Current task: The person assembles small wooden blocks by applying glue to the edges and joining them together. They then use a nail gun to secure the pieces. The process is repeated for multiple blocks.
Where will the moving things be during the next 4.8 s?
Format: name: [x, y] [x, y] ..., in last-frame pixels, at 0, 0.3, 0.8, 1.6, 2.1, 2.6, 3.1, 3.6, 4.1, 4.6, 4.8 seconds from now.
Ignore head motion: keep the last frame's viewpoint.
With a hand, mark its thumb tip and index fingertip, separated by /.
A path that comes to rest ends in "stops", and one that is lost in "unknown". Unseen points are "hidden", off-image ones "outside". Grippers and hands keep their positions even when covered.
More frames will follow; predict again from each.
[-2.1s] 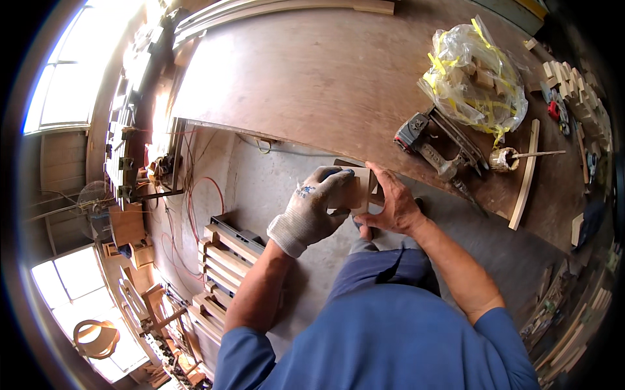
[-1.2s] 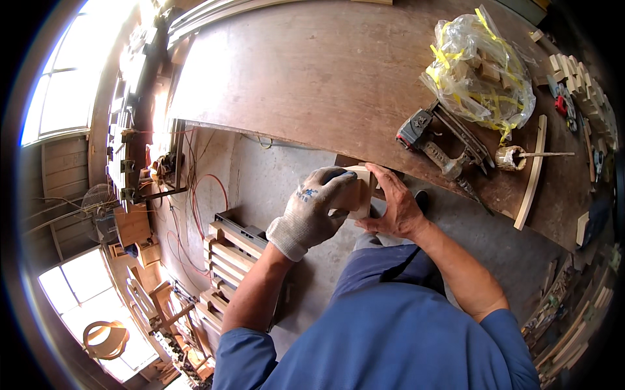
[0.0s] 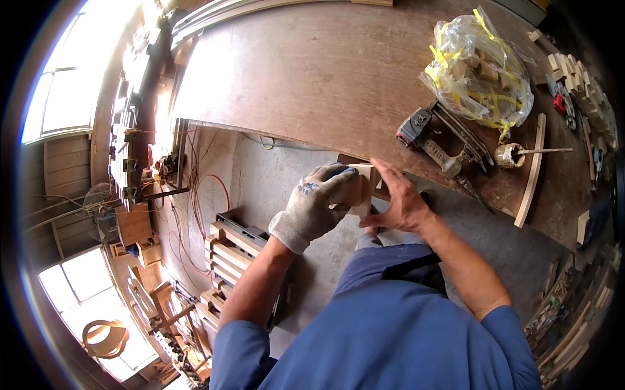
grey pneumatic nail gun: [440, 141] [440, 141] [440, 141] [444, 193] [431, 194] [425, 188] [422, 189] [418, 188] [414, 189] stops
right hand: [362, 216]/[374, 161] [430, 167]/[441, 137] [441, 162]/[440, 130] [443, 226]/[442, 209] [433, 228]/[435, 211] [433, 223]/[434, 206] [432, 220]/[434, 210] [429, 218]/[428, 208] [425, 218]/[425, 209] [424, 220]/[419, 209] [424, 218]/[419, 207]

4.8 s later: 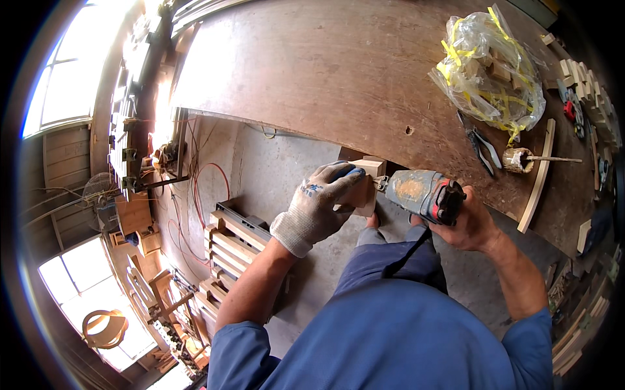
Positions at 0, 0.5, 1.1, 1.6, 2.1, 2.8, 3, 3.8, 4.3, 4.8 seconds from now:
grey pneumatic nail gun: [422, 195] [426, 211] [418, 213] [416, 213] [416, 214] [442, 208] [439, 213] [439, 218] [443, 222] [442, 225]
left hand: [350, 206]/[363, 172] [349, 204]/[362, 171] [350, 205]/[362, 172] [350, 206]/[361, 174] [351, 206]/[362, 173] [351, 205]/[362, 171] [349, 205]/[360, 171] [354, 205]/[363, 171] [372, 197]/[336, 151] [351, 226]/[370, 177]
right hand: [430, 221]/[426, 210] [433, 248]/[426, 221] [427, 251]/[433, 208] [428, 243]/[429, 212] [428, 251]/[428, 211] [447, 237]/[444, 213] [440, 243]/[438, 217] [440, 243]/[442, 233] stops

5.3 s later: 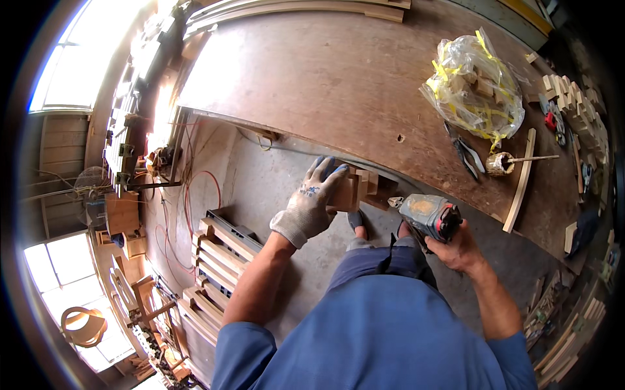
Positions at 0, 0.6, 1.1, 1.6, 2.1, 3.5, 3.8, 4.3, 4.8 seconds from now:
grey pneumatic nail gun: [428, 216] [406, 210] [402, 204] [403, 205] [404, 217] [408, 220] [425, 216] [497, 271] [525, 294]
left hand: [331, 207]/[346, 168] [337, 184]/[323, 156] [339, 184]/[329, 160] [339, 183]/[329, 161] [340, 184]/[329, 162] [339, 183]/[329, 161] [340, 189]/[320, 159] [443, 272]/[451, 266] [485, 291]/[483, 298]
right hand: [428, 237]/[428, 231] [409, 235]/[409, 225] [406, 232]/[406, 220] [405, 237]/[406, 216] [406, 249]/[406, 225] [408, 254]/[409, 234] [421, 242]/[426, 228] [483, 278]/[492, 259] [519, 306]/[524, 289]

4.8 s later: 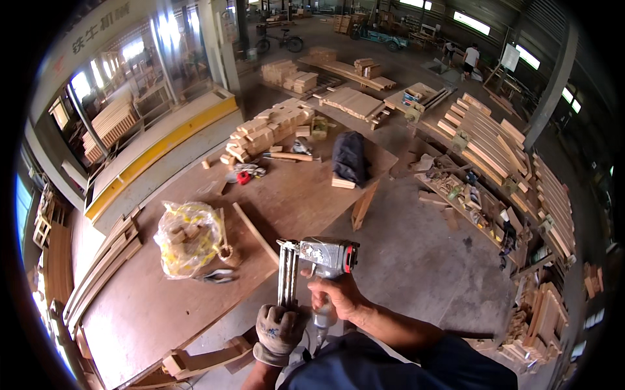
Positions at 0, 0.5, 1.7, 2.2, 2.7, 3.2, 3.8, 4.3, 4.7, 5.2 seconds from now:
grey pneumatic nail gun: [314, 271] [342, 231] [302, 208] [302, 221] [305, 224] [306, 224] [306, 224] [306, 224] [306, 223] [305, 212]
left hand: [298, 313]/[293, 319] [309, 305]/[297, 302] [295, 234]/[296, 244] [299, 244]/[300, 252] [304, 247]/[305, 255] [306, 248]/[306, 255] [305, 247]/[306, 254] [307, 248]/[308, 255] [303, 247]/[304, 254] [302, 238]/[304, 244]
right hand: [309, 286]/[302, 275] [343, 232]/[335, 226] [323, 187]/[329, 193] [325, 138]/[326, 140] [325, 139]/[325, 141] [327, 141]/[326, 143] [323, 140]/[324, 142] [324, 139]/[325, 140] [323, 130]/[323, 131] [318, 161]/[319, 160]

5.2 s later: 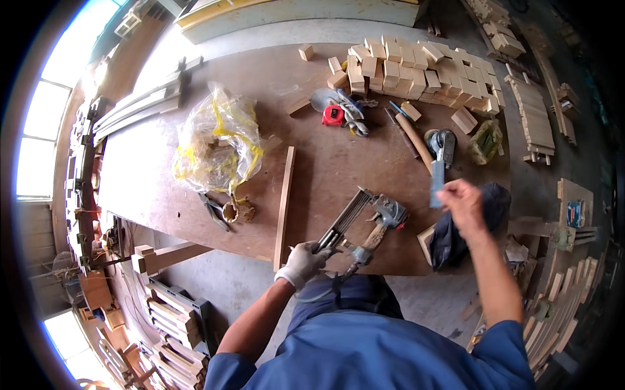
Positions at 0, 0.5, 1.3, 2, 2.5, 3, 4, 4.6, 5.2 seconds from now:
grey pneumatic nail gun: [366, 224] [370, 224] [372, 221] [365, 229] [337, 266] [328, 295] [186, 295] [190, 276] [170, 282]
strip of metal nails: [437, 184] [365, 207] hidden hidden hidden hidden hidden hidden hidden
left hand: [331, 251]/[329, 255] [343, 248]/[342, 252] [341, 247]/[342, 252] [323, 217]/[323, 224] [320, 242]/[315, 254] [283, 279]/[289, 283] [153, 289]/[164, 266] [135, 271]/[130, 262] [147, 256]/[146, 243]
right hand: [439, 193]/[442, 191] [365, 209]/[368, 212] [387, 221]/[392, 230] [365, 230]/[364, 229] [332, 273]/[333, 261] [331, 298]/[329, 289] [200, 295]/[207, 304] [193, 294]/[193, 280] [173, 295]/[171, 291]

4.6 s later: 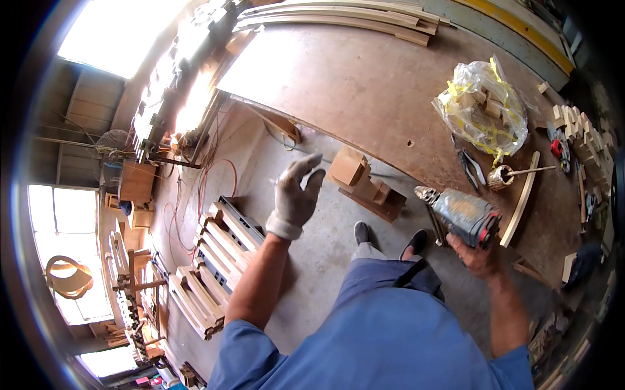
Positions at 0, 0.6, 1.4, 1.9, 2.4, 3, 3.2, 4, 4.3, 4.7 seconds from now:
grey pneumatic nail gun: [461, 216] [414, 214] [401, 213] [402, 217] [426, 220] [438, 217] [441, 218] [407, 213] [401, 212] [399, 208]
small wooden block: [347, 168] [350, 172] [351, 176] [349, 171] [351, 170] [351, 170] [351, 170] [361, 183] stops
left hand: [321, 175]/[320, 158] [349, 164]/[356, 148] [353, 178]/[365, 160] [356, 177]/[346, 141] [364, 218]/[337, 196] [369, 218]/[347, 200] [363, 212]/[345, 196] [375, 166]/[375, 153] [370, 168]/[373, 162] [373, 167]/[373, 160]
right hand: [451, 239]/[456, 222] [409, 233]/[406, 226] [399, 234]/[402, 226] [401, 241]/[397, 232] [421, 242]/[423, 231] [435, 247]/[433, 240] [436, 252]/[434, 245] [402, 238]/[405, 231] [396, 238]/[399, 226] [395, 233]/[398, 222]

